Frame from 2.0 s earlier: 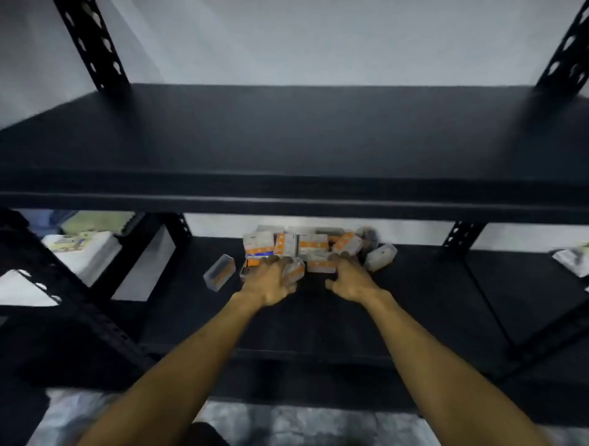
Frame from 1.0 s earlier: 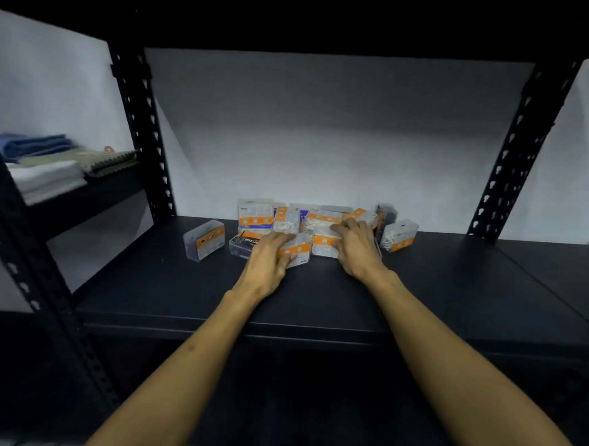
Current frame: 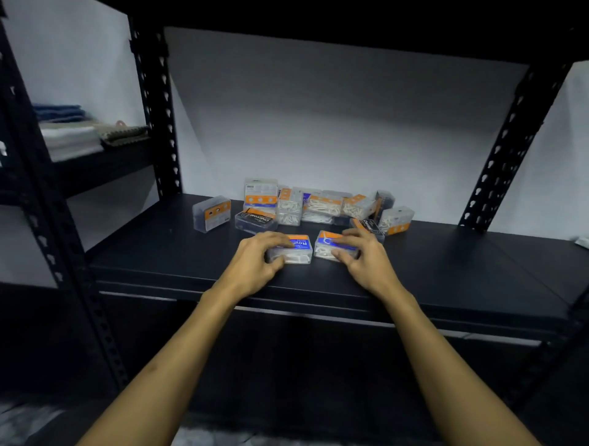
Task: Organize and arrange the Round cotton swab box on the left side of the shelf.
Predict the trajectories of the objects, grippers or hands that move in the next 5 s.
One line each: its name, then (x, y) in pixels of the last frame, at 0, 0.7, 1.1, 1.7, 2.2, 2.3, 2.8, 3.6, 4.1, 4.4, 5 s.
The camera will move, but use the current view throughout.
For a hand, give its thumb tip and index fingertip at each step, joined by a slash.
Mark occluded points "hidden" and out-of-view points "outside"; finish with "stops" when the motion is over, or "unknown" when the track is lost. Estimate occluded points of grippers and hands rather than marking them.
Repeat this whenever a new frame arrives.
blue and orange Round box: (290, 248) (292, 249) (293, 252) (288, 244) (273, 228) (270, 226) (262, 229) (234, 247) (164, 242) stops
blue and orange Round box: (336, 246) (334, 250) (332, 252) (333, 255) (338, 244) (340, 243) (337, 245) (288, 254) (227, 244) stops
left hand: (284, 259)/(293, 242) (290, 249)/(281, 225) (298, 258)/(286, 223) (284, 262)/(289, 223) (275, 234)/(263, 192) (272, 231)/(262, 189) (269, 233)/(254, 202) (241, 250)/(230, 229) (174, 247)/(170, 221) (173, 244)/(169, 219) (172, 241)/(168, 217)
right hand: (335, 253)/(334, 238) (335, 247)/(348, 228) (341, 249)/(335, 240) (326, 256)/(327, 232) (334, 247)/(333, 221) (335, 248)/(339, 224) (329, 250)/(341, 230) (280, 258)/(283, 240) (217, 248)/(217, 231) stops

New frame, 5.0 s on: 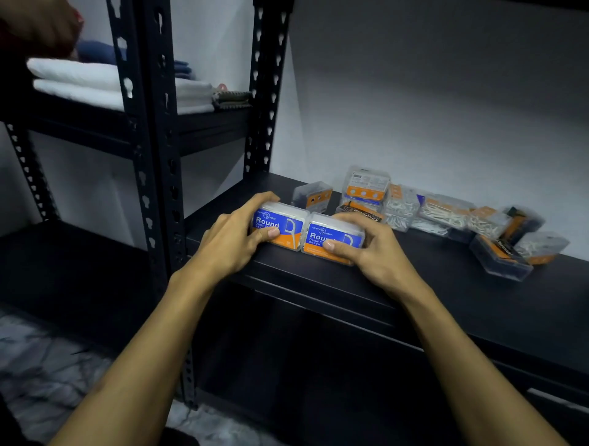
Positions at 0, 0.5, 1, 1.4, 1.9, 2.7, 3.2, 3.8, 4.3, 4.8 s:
blue and orange Round box: (279, 226) (284, 224) (311, 226) stops
blue and orange Round box: (366, 184) (366, 184) (375, 185) (379, 192) (393, 200) (369, 198) (370, 199) (368, 197) (373, 197) (376, 198)
purple and orange Smooth box: (445, 211) (445, 211) (438, 208) (462, 209) (441, 214) (439, 229) (436, 243) stops
purple and orange Smooth box: hidden hidden hidden hidden hidden hidden (453, 210) (453, 210) (453, 210) (437, 215)
clear box with orange stripe: hidden hidden hidden hidden (514, 230) hidden hidden (480, 239) (477, 247) (498, 236)
left hand: (277, 227)/(277, 197) (289, 211)/(269, 172) (389, 180)/(392, 158) (386, 189)/(389, 173) (398, 216)/(408, 196) (361, 195)/(363, 177) (366, 203)/(365, 188) (363, 204)/(363, 183) (368, 206)/(368, 186) (371, 209)/(372, 187)
right hand: (329, 243)/(331, 219) (371, 225)/(366, 206) (444, 214)/(443, 199) (462, 205)/(481, 216) (440, 217)/(434, 196) (451, 244)/(442, 210) (451, 207)/(441, 201) (481, 217)/(498, 233) (456, 215)/(451, 225) (427, 228)/(427, 203)

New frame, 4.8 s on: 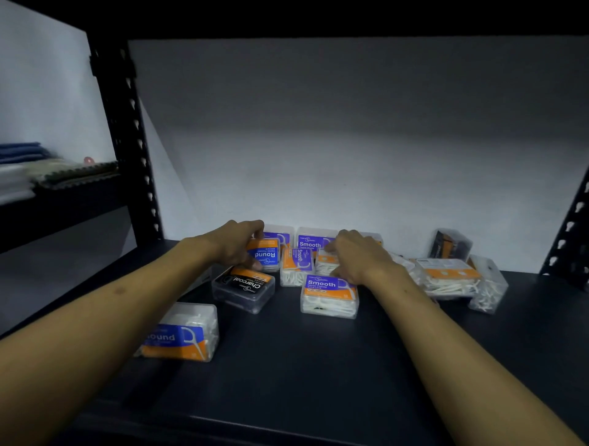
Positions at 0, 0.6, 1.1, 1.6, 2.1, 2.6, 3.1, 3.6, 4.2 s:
blue and orange Round box: (263, 254) (264, 254) (264, 253) (213, 222) (132, 254) (229, 237) (351, 268) (380, 288) (378, 292)
blue and orange Round box: (448, 277) (448, 277) (448, 277) (448, 277) (448, 277) (448, 277) (467, 301) (470, 328) (471, 317)
black and orange Charcoal box: (182, 276) (182, 276) (182, 276) (182, 276) (170, 282) (213, 264) stops
purple and orange Smooth box: (329, 261) (335, 259) (334, 258) (304, 253) (335, 259) stops
left hand: (262, 267)/(261, 241) (263, 268)/(260, 241) (263, 271)/(259, 240) (216, 233)/(219, 209) (136, 261)/(138, 229) (231, 246)/(236, 213) (356, 276)/(358, 236) (386, 302)/(379, 260) (370, 301)/(375, 268)
right hand: (329, 275)/(328, 245) (326, 246)/(337, 252) (325, 236)/(335, 225) (294, 241)/(292, 234) (165, 264)/(166, 253) (281, 252)/(279, 238) (482, 317)/(470, 280) (475, 347)/(498, 336) (475, 356)/(470, 294)

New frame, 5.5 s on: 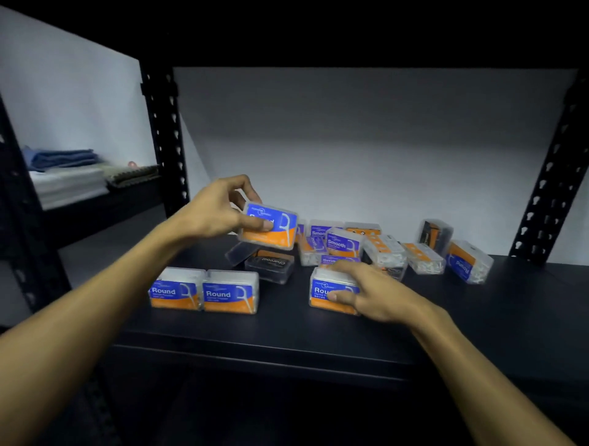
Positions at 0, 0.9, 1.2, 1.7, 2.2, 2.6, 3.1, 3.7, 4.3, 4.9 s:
blue and orange Round box: (269, 226) (189, 261) (197, 263) (195, 265) (193, 266) hidden hidden hidden hidden hidden
blue and orange Round box: (335, 292) (271, 272) (251, 269) (239, 268) stops
blue and orange Round box: (423, 257) (423, 257) (423, 257) (423, 257) (423, 257) (423, 257) (423, 257) (423, 257) (452, 276) (455, 283)
blue and orange Round box: (468, 261) (468, 261) (468, 261) (468, 261) (468, 261) (468, 261) (468, 261) (470, 257) (476, 262) (506, 298)
left hand: (272, 226)/(256, 209) (193, 245)/(196, 249) (188, 251)/(199, 254) (203, 258)/(198, 259) (204, 259)/(196, 263) (236, 244)/(233, 226) (437, 295)/(434, 265) (458, 284)/(449, 256) (460, 282)/(457, 268) (458, 255)/(459, 257)
right hand: (329, 294)/(325, 265) (263, 251)/(259, 240) (239, 246)/(235, 244) (216, 292)/(225, 250) (213, 297)/(222, 257) (278, 267)/(286, 246) (446, 304)/(443, 279) (478, 286)/(497, 243) (490, 270)/(496, 254) (526, 310)/(536, 288)

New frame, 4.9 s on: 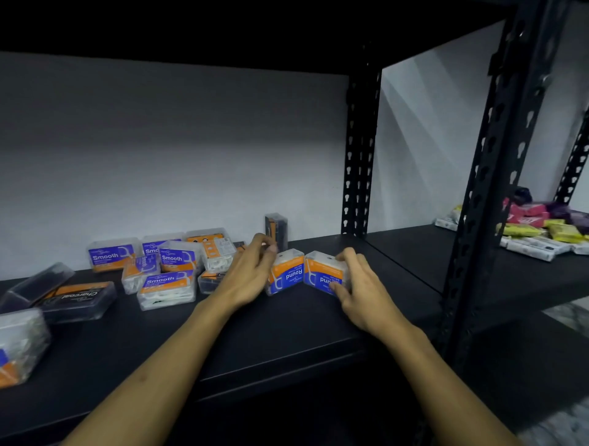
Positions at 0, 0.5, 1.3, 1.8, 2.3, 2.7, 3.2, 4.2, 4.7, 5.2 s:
blue and orange Round box: (17, 354) (17, 354) (17, 354) (17, 354) (17, 354) (17, 354) (17, 354) (17, 354) (5, 364) outside
blue and orange Round box: (1, 326) (1, 326) (1, 326) (1, 326) (1, 326) (1, 326) (1, 326) (1, 326) outside outside
blue and orange Round box: (285, 271) (273, 252) (264, 250) (261, 254) (118, 290) outside outside outside outside outside
blue and orange Round box: (327, 273) (327, 273) (330, 260) (316, 264) (234, 315) (121, 316) (85, 299) (6, 308) (4, 311) (2, 312)
left hand: (275, 245)/(278, 247) (276, 251)/(277, 214) (265, 247)/(261, 225) (263, 251)/(246, 237) (116, 294)/(111, 257) outside outside outside outside outside
right hand: (331, 281)/(335, 260) (328, 282)/(330, 256) (327, 261)/(345, 245) (312, 265)/(332, 246) (220, 329)/(227, 302) (93, 327)/(107, 299) (64, 295)/(73, 276) outside/(3, 310) outside outside

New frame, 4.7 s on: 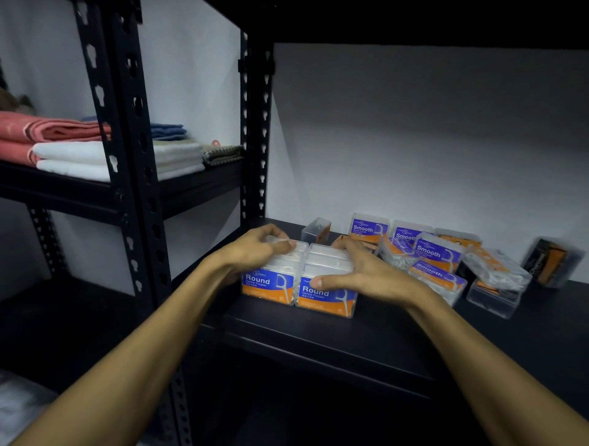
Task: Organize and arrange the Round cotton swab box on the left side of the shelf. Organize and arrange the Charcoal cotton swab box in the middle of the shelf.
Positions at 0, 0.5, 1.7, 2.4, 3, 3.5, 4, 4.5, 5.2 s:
blue and orange Round box: (280, 262) (283, 262) (297, 259) stops
blue and orange Round box: (287, 248) (290, 249) (300, 248) stops
black and orange Charcoal box: (317, 231) (317, 231) (322, 233) (394, 223) (435, 306) (453, 321) (440, 320) (429, 309) (433, 310)
black and orange Charcoal box: (357, 244) hidden (365, 251) (460, 281) (536, 324) (530, 322) (531, 324) (555, 339) (560, 334)
left hand: (295, 243)/(289, 244) (296, 243)/(290, 243) (325, 226)/(324, 215) (400, 220)/(411, 197) (450, 307)/(479, 274) (506, 305)/(488, 303) (481, 309)/(449, 277) (457, 319)/(439, 286) (451, 321)/(438, 294)
right hand: (313, 286)/(326, 255) (317, 282)/(329, 256) (364, 260)/(371, 244) (453, 301)/(460, 257) (535, 332)/(534, 304) (536, 329)/(526, 285) (537, 332)/(527, 287) (543, 340)/(558, 311) (551, 329)/(551, 290)

